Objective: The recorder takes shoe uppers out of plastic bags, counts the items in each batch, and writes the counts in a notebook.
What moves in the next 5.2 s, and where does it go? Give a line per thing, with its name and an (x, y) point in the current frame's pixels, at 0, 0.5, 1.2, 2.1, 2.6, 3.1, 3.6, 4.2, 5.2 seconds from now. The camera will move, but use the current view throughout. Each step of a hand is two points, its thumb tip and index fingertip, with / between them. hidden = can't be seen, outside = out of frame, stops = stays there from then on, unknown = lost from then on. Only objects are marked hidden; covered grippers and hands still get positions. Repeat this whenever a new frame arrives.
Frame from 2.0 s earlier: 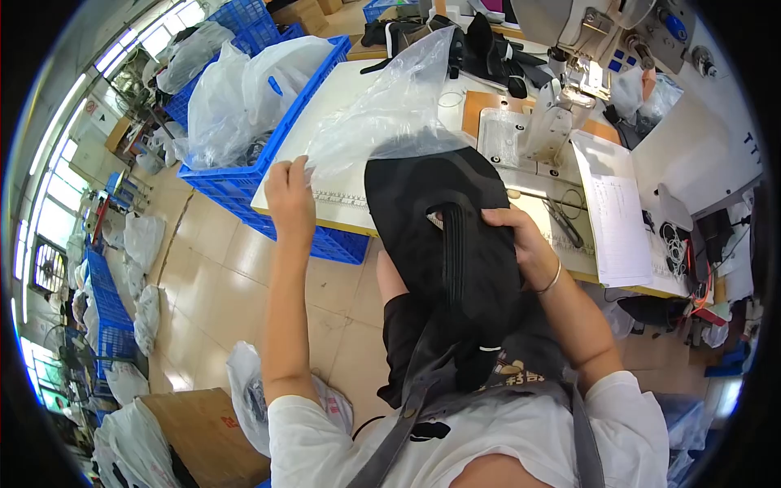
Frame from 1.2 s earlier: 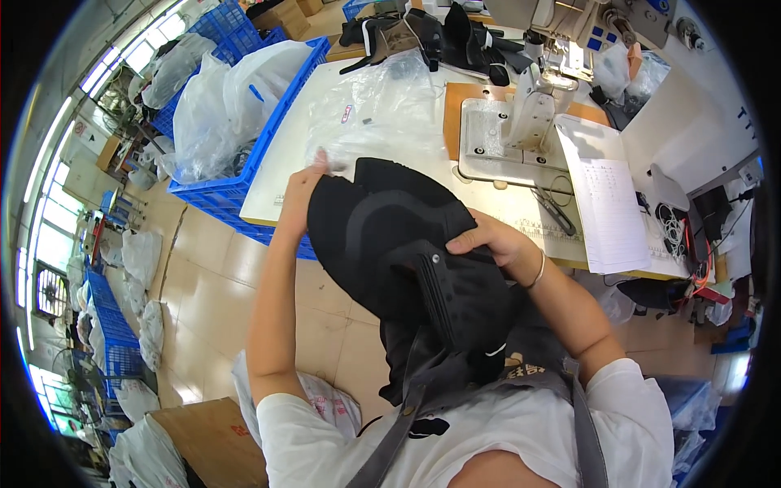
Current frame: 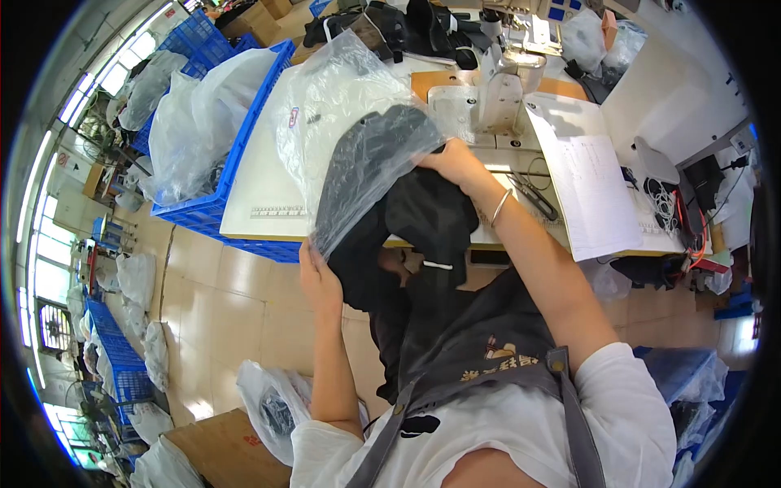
stack of black shoe uppers: (390, 201) (378, 203) (369, 199) (361, 191) (232, 188) (291, 392) (350, 393) (438, 354) (419, 314)
clear plastic bag with small label: (354, 134) (343, 140) (342, 154) (354, 164) (209, 164) (276, 376) (323, 377) (425, 354) (402, 306)
left hand: (316, 251)/(313, 237) (323, 248)/(319, 238) (336, 248)/(334, 247) (318, 232)/(319, 232) (88, 189)/(98, 192) (161, 364)/(159, 373) (162, 400)/(157, 327) (347, 430)/(343, 403) (332, 273)/(329, 295)
right hand: (416, 161)/(421, 141) (431, 147)/(453, 166) (473, 198)/(474, 193) (481, 241)/(486, 242) (325, 11)/(308, 32) (368, 191)/(354, 219) (467, 281)/(437, 307) (516, 250)/(457, 282) (299, 207)/(310, 233)

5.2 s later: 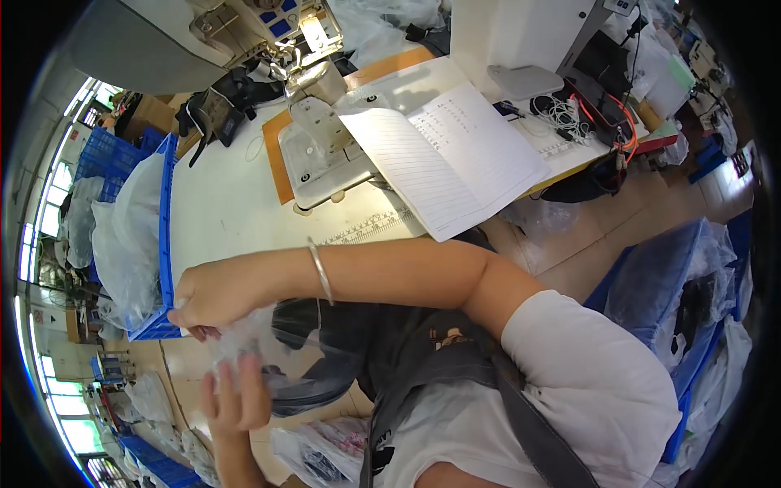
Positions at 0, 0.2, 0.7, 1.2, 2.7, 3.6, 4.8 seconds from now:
stack of black shoe uppers: (311, 360) (313, 375) (315, 398) (337, 412) (340, 406) (325, 316) (330, 313)
clear plastic bag with small label: (293, 360) (303, 373) (303, 396) (321, 413) (326, 406) (316, 319) (325, 316)
left hand: (216, 362)/(222, 378) (259, 340)/(256, 321) (280, 375)/(235, 301) (299, 385)/(250, 335) (302, 413)/(304, 396) (267, 420)/(260, 403) (296, 409)/(292, 404)
right hand: (175, 325)/(199, 335) (196, 352)/(205, 334) (270, 375)/(248, 344) (302, 400)/(292, 397) (310, 381)/(287, 364) (305, 401)/(300, 382) (290, 406)/(282, 401)

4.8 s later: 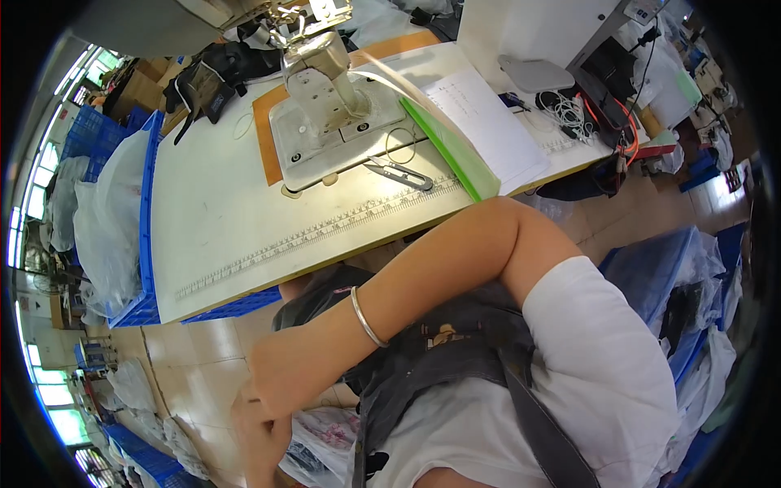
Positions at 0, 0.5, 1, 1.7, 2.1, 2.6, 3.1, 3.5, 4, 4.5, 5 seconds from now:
stack of black shoe uppers: (320, 303) (315, 307) (327, 329) (334, 334) (334, 336) (343, 330) (346, 329) (332, 343) (331, 321) (340, 357) (353, 355)
clear plastic bag with small label: (315, 305) (310, 307) (319, 338) (325, 341) (323, 345) (334, 341) (339, 340) (323, 354) (331, 329) (345, 357) (353, 358)
lined notebook with green cover: (461, 132) (461, 132) (461, 132) (457, 133) (449, 149) (450, 147) (450, 155) (457, 148) (446, 156) stops
left hand: (283, 403)/(278, 398) (250, 389)/(240, 387) (259, 392)/(253, 387) (271, 414)/(272, 406) (283, 406)/(282, 403) (288, 408)/(295, 396) (305, 416)/(306, 414) (256, 414)/(255, 421) (272, 397)/(296, 381) (341, 437)/(345, 426) (390, 428)/(330, 411)
right hand: (277, 402)/(269, 396) (248, 396)/(244, 386) (372, 357)/(357, 341) (490, 176)/(487, 167) (434, 229)/(444, 217) (537, 153)/(548, 149) (541, 154)/(547, 155) (533, 169)/(542, 155) (354, 394)/(334, 363) (362, 415)/(358, 414) (347, 428)/(354, 425)

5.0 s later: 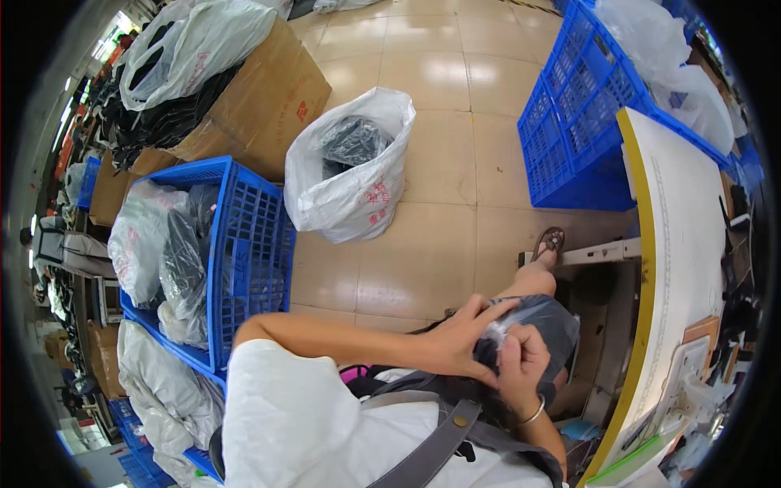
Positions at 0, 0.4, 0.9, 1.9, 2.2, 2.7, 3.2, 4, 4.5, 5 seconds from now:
stack of black shoe uppers: (537, 332) (517, 314) (350, 74) (348, 161) (348, 161) (348, 161) (348, 161) (348, 161) hidden hidden
clear plastic bag with small label: (533, 329) (513, 301) (352, 76) (348, 161) (348, 161) (348, 161) (348, 161) (348, 161) hidden hidden
large loose clear bag with black pieces: hidden hidden hidden hidden hidden (618, 60) (618, 60) (625, 54) (646, 50) hidden
knotted clear bag of black uppers: hidden hidden hidden hidden hidden (632, 83) (632, 83) (632, 83) (632, 83) (619, 69)
left hand: (484, 384)/(518, 312) (492, 259)/(504, 232) (335, 98)/(347, 71) (396, 290)/(392, 290) (418, 282)/(419, 283) (393, 257)/(393, 259) (398, 118)/(400, 124) (587, 14)/outside (594, 58)/(607, 53) (597, 58)/(603, 55)
right hand: (505, 341)/(506, 350) (489, 254)/(489, 258) (541, 288)/(538, 292) (539, 313)/(540, 309) (597, 131)/(595, 129) (660, 133)/(658, 129) (678, 181)/(682, 172) (659, 89)/(661, 91) (674, 77)/(683, 83) unknown

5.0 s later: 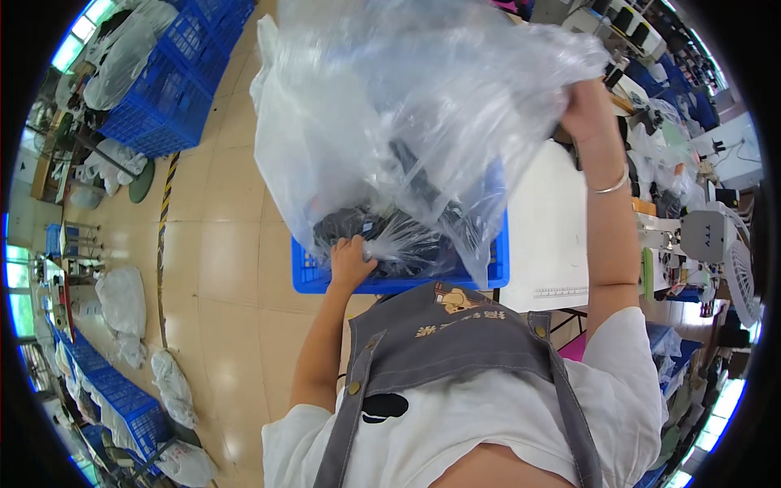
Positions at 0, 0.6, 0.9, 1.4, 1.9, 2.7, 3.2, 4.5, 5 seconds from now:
large loose clear bag with black pieces: (445, 122) (611, 107) (547, 156) (500, 177) stops
knotted clear bag of black uppers: (397, 244) (414, 235) (414, 237) (506, 202) (657, 151) (547, 153) stops
large white plastic bag: (311, 140) (311, 140) (311, 140) (311, 140) (311, 140) (309, 146) (307, 164) (318, 149) (320, 155)
small clear packet of dark pieces with pink label: hidden hidden hidden hidden hidden (425, 247) (425, 247) (408, 244) (411, 238)
left hand: (372, 260)/(362, 246) (365, 253)/(358, 241) (363, 253)/(356, 242) (362, 160)/(357, 122) (700, 82)/(690, 61) (392, 226)/(390, 201) (373, 204)/(378, 196) (309, 160)/(308, 154) (309, 162)/(308, 153)
right hand: (544, 78)/(539, 48) (658, 100)/(653, 83) (502, 223)/(497, 188) (510, 245)/(530, 199) (674, 194)/(668, 159) (569, 216)/(574, 200) (486, 276)/(478, 268) (439, 260)/(436, 236) (413, 206)/(413, 200)

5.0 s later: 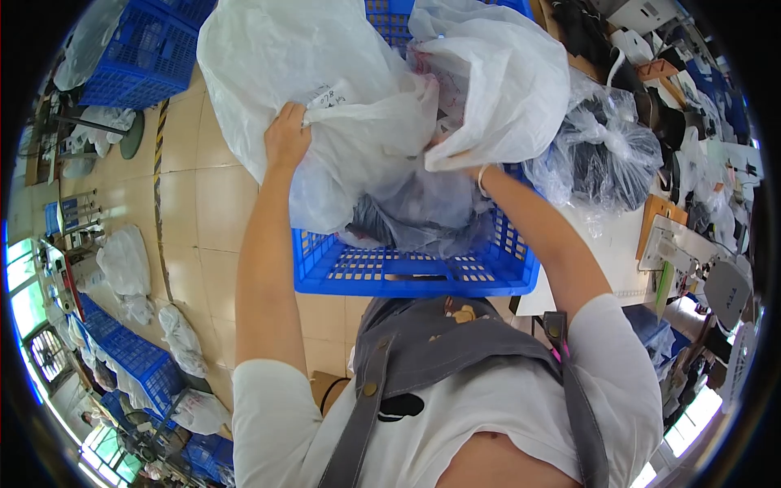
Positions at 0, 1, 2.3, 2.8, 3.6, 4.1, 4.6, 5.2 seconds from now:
large white plastic bag: (317, 104) (312, 110) (318, 104) (303, 115) (325, 91) (329, 84) (316, 77) (311, 111)
small clear packet of dark pieces with pink label: (427, 207) (418, 204) (628, 244) (628, 244) (628, 244) (628, 244) hidden hidden
flat clear packet of dark pieces: hidden hidden hidden hidden (514, 296) (699, 221) (635, 216) (629, 252)
left hand: (302, 123)/(300, 111) (301, 86)/(297, 74) (304, 83)/(300, 76) (299, 87)/(296, 78) (303, 84)/(300, 72) (292, 89)/(287, 81) (289, 90)/(284, 81) (301, 87)/(298, 77)
right hand: (431, 171)/(431, 162) (466, 228)/(470, 217) (449, 187)/(435, 161) (441, 174)/(430, 150) (588, 329)/(587, 283) (679, 298)/(703, 287) (600, 250)/(613, 228) (457, 217)/(464, 203)

